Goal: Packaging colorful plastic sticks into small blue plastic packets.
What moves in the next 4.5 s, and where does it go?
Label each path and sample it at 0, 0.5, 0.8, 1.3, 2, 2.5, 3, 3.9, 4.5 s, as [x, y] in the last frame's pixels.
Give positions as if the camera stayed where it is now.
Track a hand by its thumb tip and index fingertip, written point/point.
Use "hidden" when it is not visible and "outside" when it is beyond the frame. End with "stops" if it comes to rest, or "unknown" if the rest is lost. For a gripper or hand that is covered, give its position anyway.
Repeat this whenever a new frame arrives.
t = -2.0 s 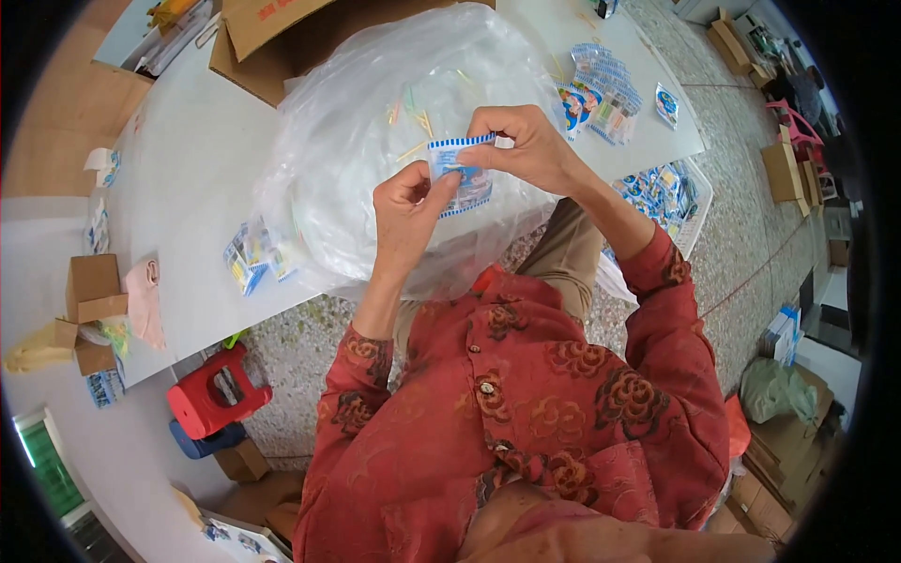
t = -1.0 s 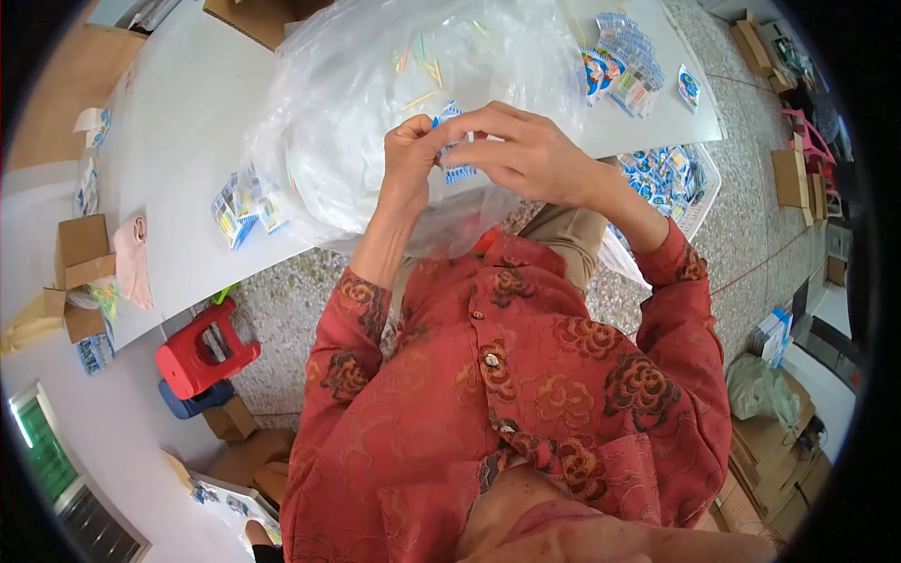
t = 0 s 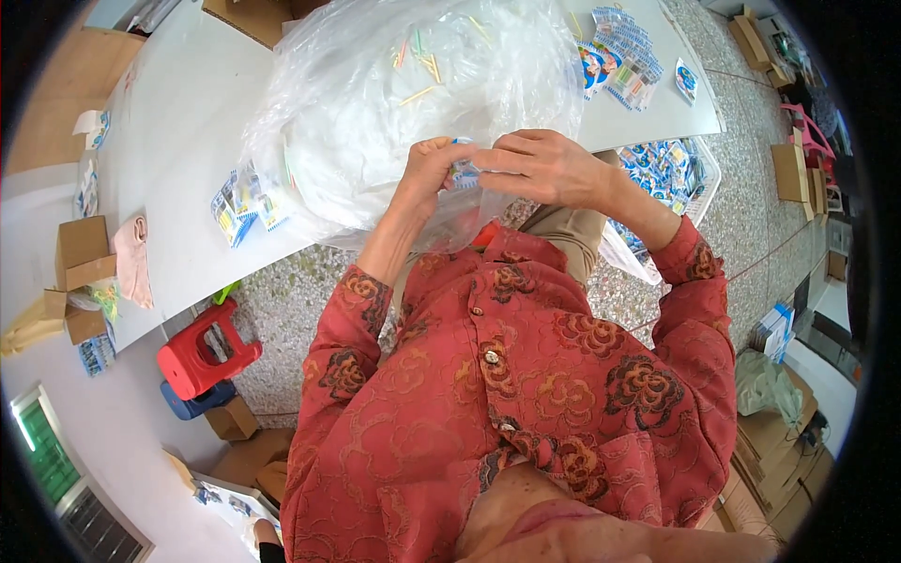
small blue striped plastic packet: [462, 165] [479, 135] [470, 162] [448, 170] [340, 212] [341, 203] [348, 206] [357, 210] [346, 201]
small bunch of green plastic sticks: [293, 177] [293, 177] [293, 177] [293, 177] [293, 177] [293, 177] [300, 182] [294, 181] [293, 127]
left hand: [469, 144]/[458, 159] [464, 148]/[449, 130] [485, 173]/[470, 142] [457, 177]/[450, 151] [363, 207]/[358, 191] [345, 210]/[342, 193] [352, 214]/[351, 199] [359, 218]/[354, 203] [350, 196]/[351, 192]
right hand: [512, 183]/[485, 176] [490, 145]/[495, 139] [482, 164]/[481, 155] [460, 180]/[455, 172] [340, 212]/[326, 207] [326, 148]/[312, 150] [313, 156]/[307, 161] [315, 162]/[311, 165] [309, 139]/[309, 136]

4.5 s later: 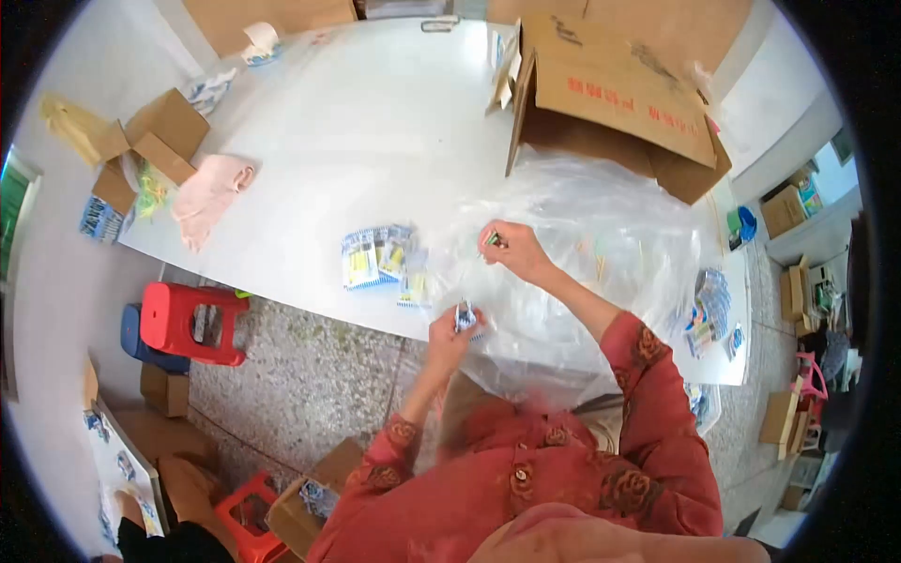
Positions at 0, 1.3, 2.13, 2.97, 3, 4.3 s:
small blue striped plastic packet: [466, 320] [504, 301] [461, 321] [528, 325] stops
green plastic stick: hidden [472, 249] [448, 231] [532, 325] [533, 324] hidden
left hand: [473, 318]/[475, 315] [509, 309]/[508, 299] [478, 323]/[479, 319] [542, 337]/[542, 329] [543, 337]/[543, 330] [537, 337]/[536, 330]
right hand: [481, 251]/[482, 249] [525, 283]/[517, 269] [462, 246]/[458, 242] [578, 309]/[571, 300] [586, 301]/[579, 290] [646, 237]/[647, 235]

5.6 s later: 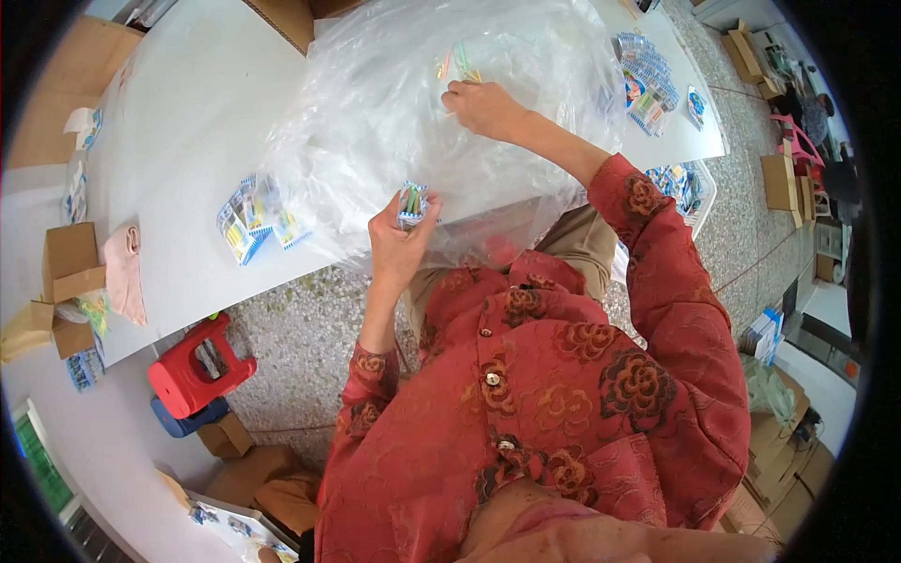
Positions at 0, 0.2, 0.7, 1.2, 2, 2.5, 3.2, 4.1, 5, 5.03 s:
small blue striped plastic packet: [412, 203] [414, 201] [408, 206] [411, 204] [412, 203] [436, 187] [425, 190] stops
few yellow and orange plastic sticks: [449, 108] [465, 70] [445, 57] [448, 57] [460, 30] [454, 139] hidden hidden hidden hidden
few yellow and green plastic sticks: [474, 76] [474, 76] [474, 76] [474, 76] [474, 76] [474, 76] [474, 76] [472, 82] [460, 48] [464, 44]
left hand: [434, 205]/[429, 198] [434, 206]/[429, 198] [427, 208]/[424, 202] [432, 206]/[428, 201] [436, 202]/[430, 198] [453, 193]/[447, 183] [446, 193]/[439, 186] stops
right hand: [460, 110]/[455, 106] [466, 73]/[462, 72] [465, 53]/[447, 55] [456, 59]/[451, 54] [462, 40]/[449, 34] [444, 155]/[430, 142] [490, 69]/[477, 61] [487, 82]/[476, 80] [472, 51]/[460, 47] [475, 48]/[464, 44]

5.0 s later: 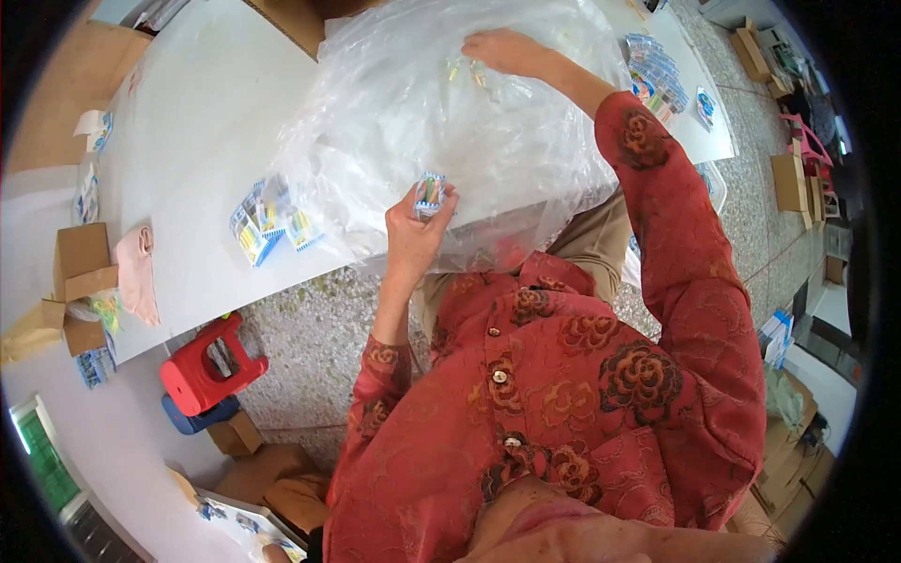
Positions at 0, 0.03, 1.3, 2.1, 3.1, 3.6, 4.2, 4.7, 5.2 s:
small blue striped plastic packet: [431, 194] [432, 193] [450, 187] [402, 225] [436, 257] [406, 298] [379, 299] [380, 298] [374, 306]
large clear plastic bag: [453, 124] [453, 124] hidden [469, 107] [381, 118] [401, 145] [395, 175] [401, 168] [423, 145]
left hand: [450, 198]/[444, 190] [451, 196]/[445, 189] [477, 194]/[474, 179] [412, 228]/[415, 219] [444, 264]/[443, 253] [422, 299]/[415, 286] [388, 297]/[382, 279] [387, 296]/[388, 282] [386, 305]/[383, 291]
right hand: [479, 54]/[468, 51] [482, 52]/[472, 47] [489, 179]/[484, 171] [566, 120]/[589, 92] [466, 103]/[465, 89] [493, 86]/[503, 70] [482, 96]/[485, 75] [475, 95]/[484, 79] [475, 97]/[486, 86]

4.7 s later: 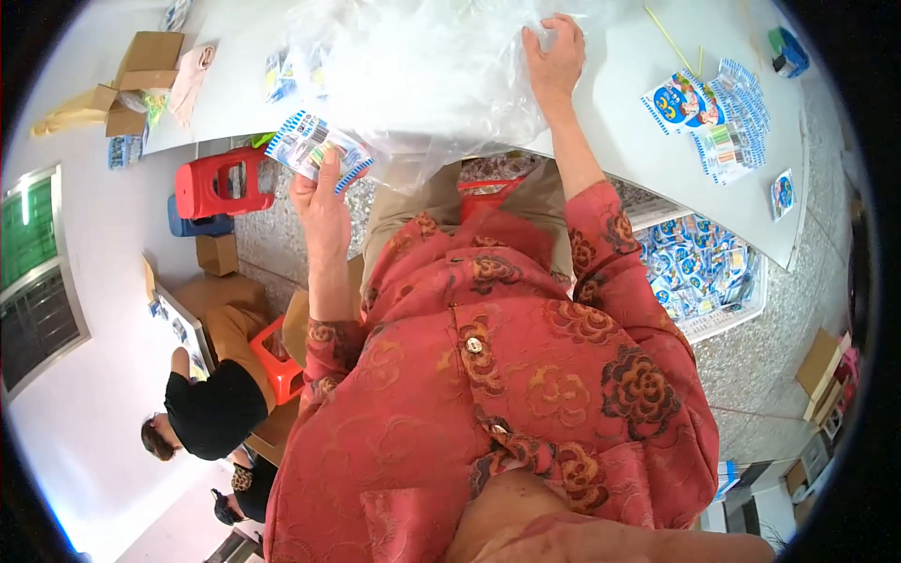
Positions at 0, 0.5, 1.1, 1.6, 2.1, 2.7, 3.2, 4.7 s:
small blue striped plastic packet: [320, 151] [313, 156] [336, 162] [287, 106] [224, 42] [146, 212] [126, 226] [106, 184]
large clear plastic bag: [436, 70] [468, 61] [463, 38] [463, 38] [463, 38] [463, 38] [463, 38] hidden
left hand: [325, 151]/[335, 143] [322, 160]/[329, 148] [339, 168]/[352, 158] [286, 119]/[298, 105] [221, 48]/[235, 41] [146, 212]/[148, 206] [127, 222]/[128, 217] [116, 183]/[115, 179]
right hand: [530, 33]/[546, 23] [530, 35]/[548, 31] [498, 21]/outside [437, 64]/[424, 43] [444, 95]/[435, 78] [515, 102]/[498, 71] [475, 66]/[481, 53] [98, 184]/[96, 184]

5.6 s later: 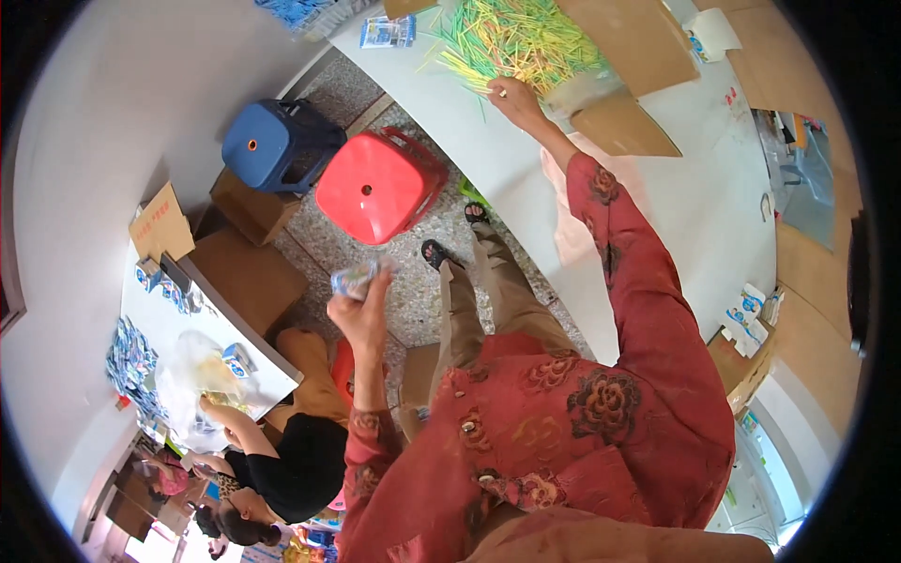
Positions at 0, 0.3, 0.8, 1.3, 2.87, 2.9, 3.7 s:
small blue striped plastic packet: [359, 280] [372, 294] [372, 274] [373, 268] [518, 94] [518, 94] [525, 87]
handful of yellow and green plastic sticks: hidden [483, 68] [467, 72] [493, 68] [603, 43] [602, 42] [591, 48]
left hand: [382, 271]/[379, 265] [390, 285]/[386, 281] [392, 266]/[388, 262] [396, 260]/[391, 257] [525, 102]/[517, 93] [525, 102]/[517, 92] [533, 101]/[528, 91]
right hand: [486, 94]/[488, 85] [472, 82]/[476, 76] [466, 89]/[463, 85] [479, 78]/[479, 73] [582, 46]/[569, 48] [582, 45]/[569, 47] [576, 53]/[567, 48]

